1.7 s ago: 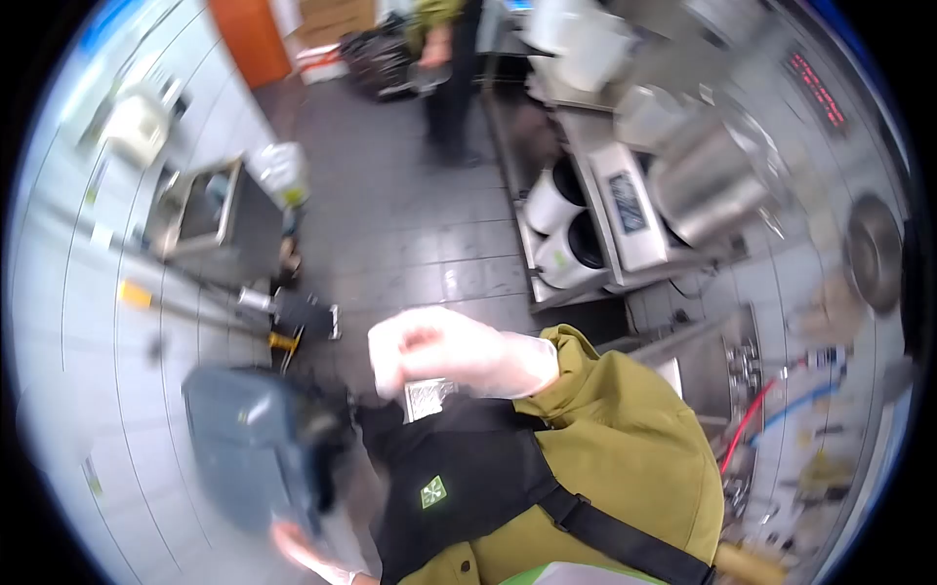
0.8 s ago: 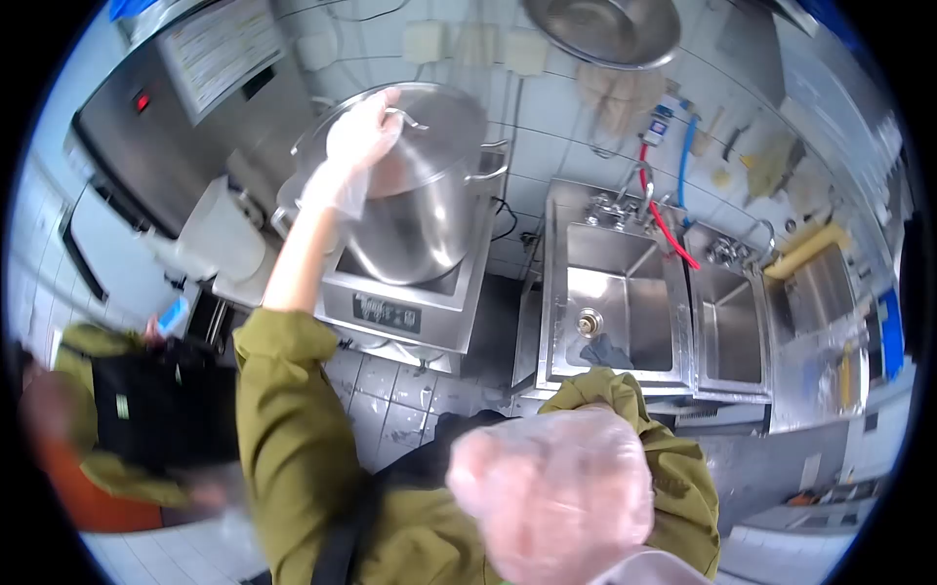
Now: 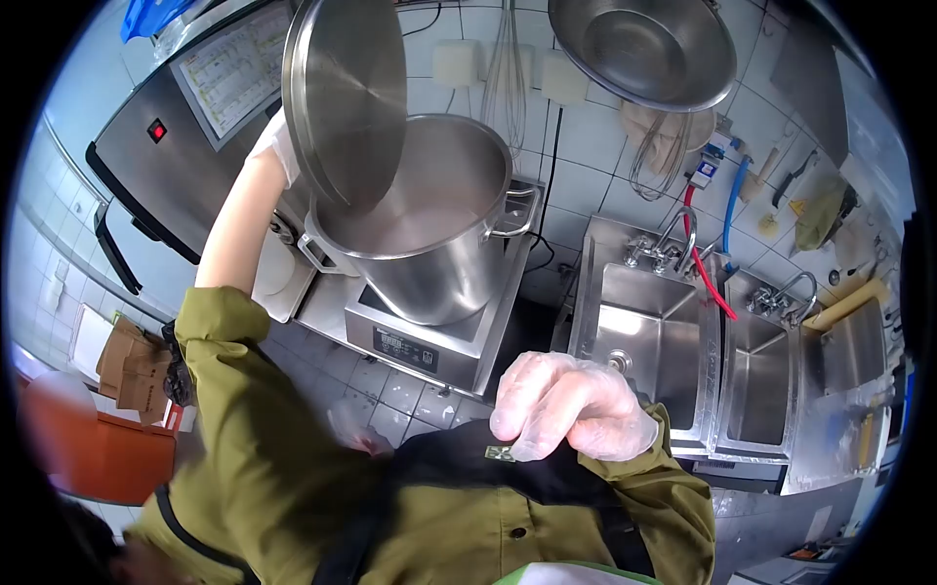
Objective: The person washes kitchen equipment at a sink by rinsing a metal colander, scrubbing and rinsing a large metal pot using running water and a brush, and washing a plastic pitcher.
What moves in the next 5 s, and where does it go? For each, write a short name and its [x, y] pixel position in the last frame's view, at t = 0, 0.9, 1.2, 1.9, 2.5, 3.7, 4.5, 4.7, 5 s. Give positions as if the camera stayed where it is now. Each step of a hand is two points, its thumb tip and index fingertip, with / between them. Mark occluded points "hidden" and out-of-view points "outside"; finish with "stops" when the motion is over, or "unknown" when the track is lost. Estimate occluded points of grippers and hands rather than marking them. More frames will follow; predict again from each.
round steel pot lid: [346, 105] [234, 158] [123, 294] [91, 307] [126, 140] [163, 154] hidden hidden hidden
left hand: [343, 83]/[352, 87] [235, 157]/[241, 154] [133, 295]/[138, 297] [100, 303]/[102, 306] [131, 135]/[132, 132] [173, 147]/[173, 141] [217, 332]/[224, 331] [262, 305]/[271, 300] [319, 182]/[319, 169]
right hand: [578, 430]/[543, 453] [528, 344]/[504, 372] [322, 377]/[320, 403] [178, 330]/[179, 341] [145, 272]/[151, 276] [149, 352]/[155, 348] [222, 432]/[227, 422] [265, 483]/[270, 472] [382, 508]/[383, 495]

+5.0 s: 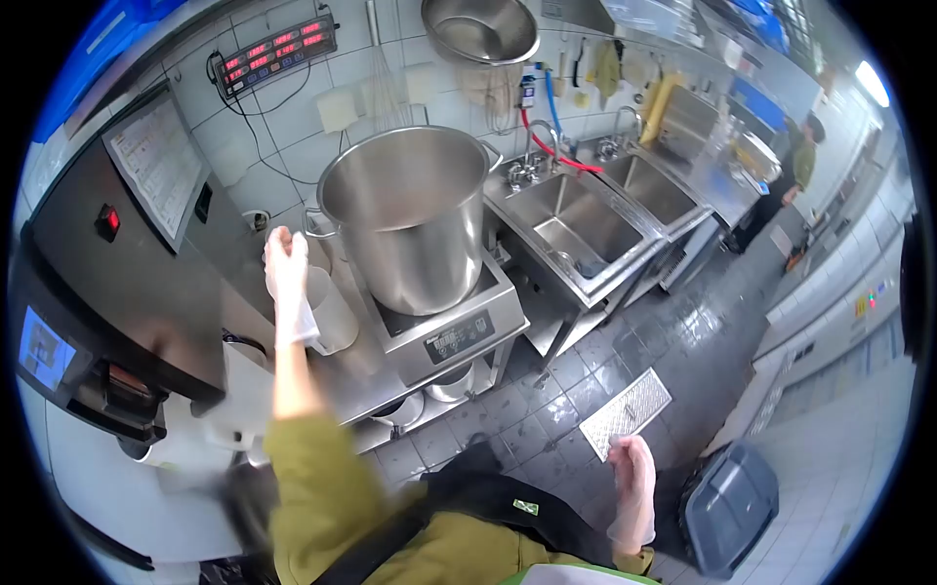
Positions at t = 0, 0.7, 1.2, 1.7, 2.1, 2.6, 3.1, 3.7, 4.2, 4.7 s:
perforated steel colander: [480, 28] [480, 28] [498, 15] [615, 153] [626, 184] [598, 217] [604, 203] [666, 168] [655, 152] [660, 176]
left hand: [299, 238]/[285, 232] [298, 228]/[302, 234] [372, 312]/[366, 312] [596, 192]/[587, 202] [613, 233]/[608, 239] [617, 250]/[602, 260] [626, 226]/[611, 237] [670, 189]/[668, 194] [660, 173]/[657, 179] [662, 195]/[655, 198]
right hand: [638, 444]/[619, 444] [524, 66]/[515, 76] [539, 42]/[537, 37] [641, 167]/[632, 172] [651, 186]/[642, 200] [583, 163]/[578, 164] [633, 187]/[630, 193] [635, 133]/[629, 129] [631, 140]/[627, 138] [625, 139]/[624, 139]

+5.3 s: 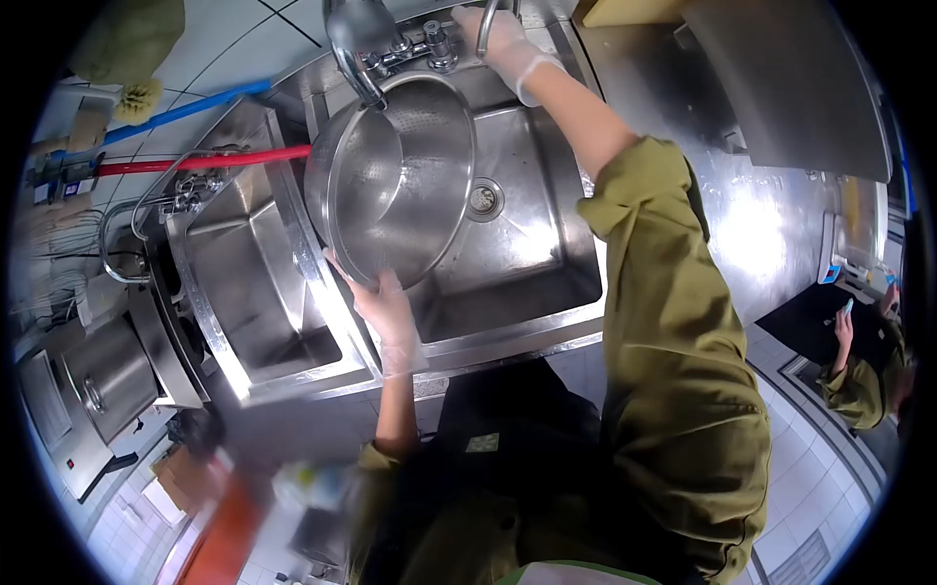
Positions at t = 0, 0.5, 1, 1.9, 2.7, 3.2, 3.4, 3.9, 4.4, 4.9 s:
perforated steel colander: [391, 181] [467, 254] [436, 210] [288, 420] [323, 432] [303, 435] [306, 424] [296, 408] [293, 398] [301, 414]
left hand: [385, 273]/[359, 252] [390, 319]/[384, 278] [365, 289]/[327, 256] [299, 501]/[302, 500] [330, 490]/[324, 497] [317, 488]/[318, 490] [319, 485]/[316, 484] [310, 474]/[308, 468] [304, 460]/[308, 455] [312, 476]/[314, 472]
right hand: [461, 26]/[471, 23] [520, 58]/[542, 59] [514, 41]/[519, 50] [462, 249]/[454, 245] [488, 223]/[475, 212] [498, 213]/[492, 202] [518, 183]/[519, 162] [510, 170]/[502, 163] [481, 152]/[468, 135] [455, 240]/[457, 236]

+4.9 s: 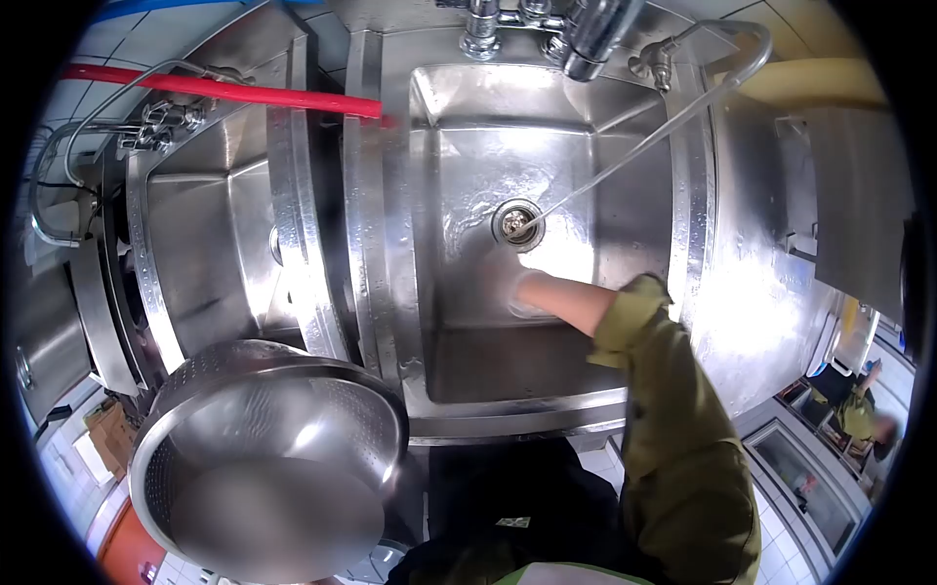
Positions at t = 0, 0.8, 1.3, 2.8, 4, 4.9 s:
left hand: [285, 543]/[285, 535] [276, 541]/[275, 535] [272, 544]/[266, 541] [256, 543]/[268, 541] [265, 560]/[276, 558] [267, 544]/[279, 543]
right hand: [486, 269]/[486, 264] [473, 254]/[482, 241] [459, 233]/[456, 217] [502, 252]/[509, 232] [503, 296]/[499, 273] [463, 256]/[463, 227]

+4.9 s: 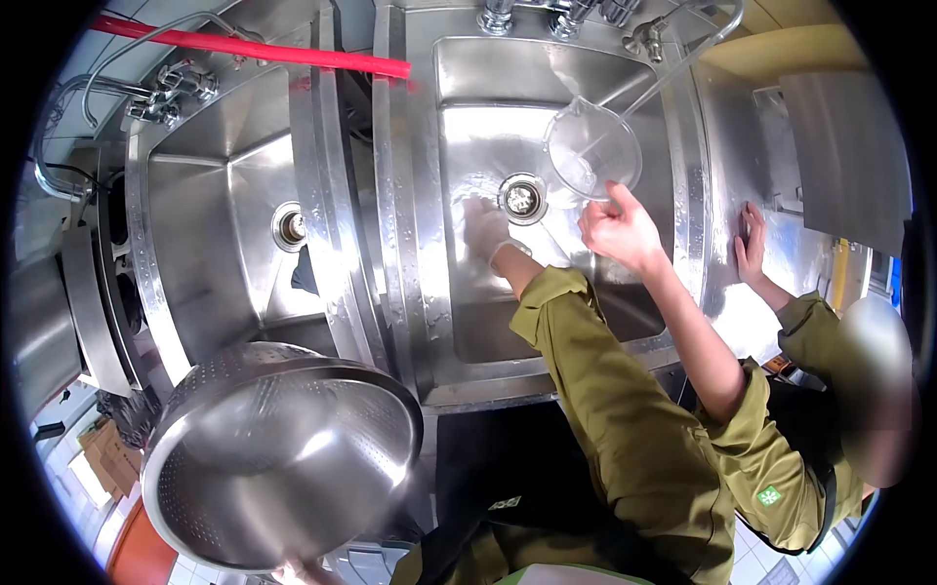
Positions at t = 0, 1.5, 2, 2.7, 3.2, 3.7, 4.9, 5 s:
perforated steel colander: [281, 456] [294, 452] [299, 457] [247, 481] [213, 580] hidden [114, 381] [113, 397]
left hand: [286, 546]/[299, 544] [286, 541]/[294, 540] [290, 539]/[303, 548] [266, 551]/[252, 540] [266, 547]/[239, 519] unknown
right hand: [474, 229]/[472, 201] [499, 218]/[484, 196] [508, 228]/[507, 208] [496, 285]/[494, 254] [525, 426]/[511, 377] [397, 447]/[380, 363] [202, 381]/[225, 359] [216, 421]/[229, 401]

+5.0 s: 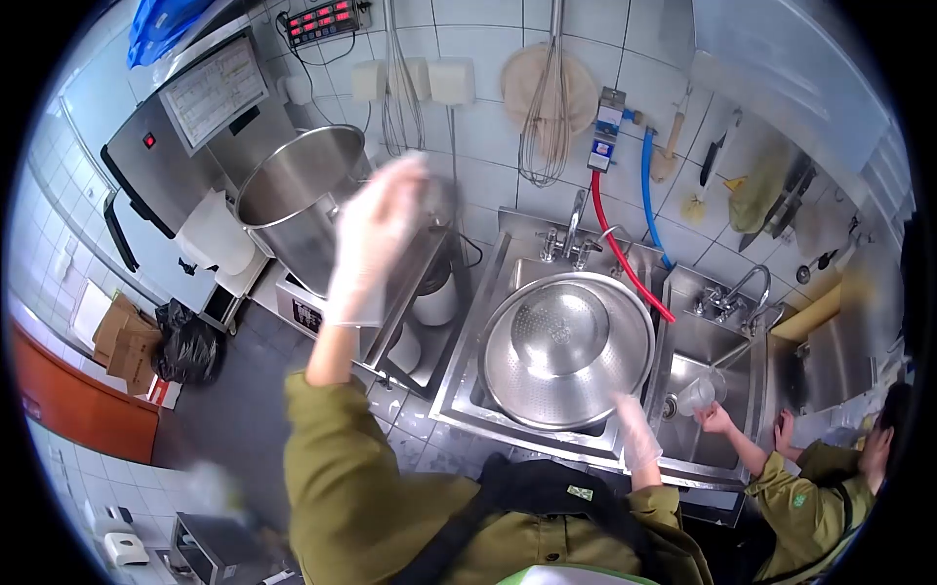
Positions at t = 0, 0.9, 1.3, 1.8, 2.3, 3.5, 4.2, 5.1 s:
large steel stockpot: [303, 209] [303, 209] [303, 209] [303, 209] [303, 209] [303, 209] [333, 213] [319, 274]
perforated steel colander: [567, 348] [689, 429] [723, 416] [746, 432] [712, 407] [687, 409] stops
left hand: [422, 198]/[422, 171] [608, 430]/[608, 434] [682, 425]/[677, 421] [722, 421]/[719, 406] [689, 420]/[681, 413] [387, 386]/[386, 363] [235, 176]/[245, 180] [236, 176]/[239, 186]
right hand: [611, 396]/[607, 396] [691, 477]/[665, 486] [737, 496]/[721, 491] [757, 501]/[745, 491] [747, 503]/[738, 494] [523, 429]/[508, 420] [363, 177]/[356, 184] [317, 324]/[323, 319]

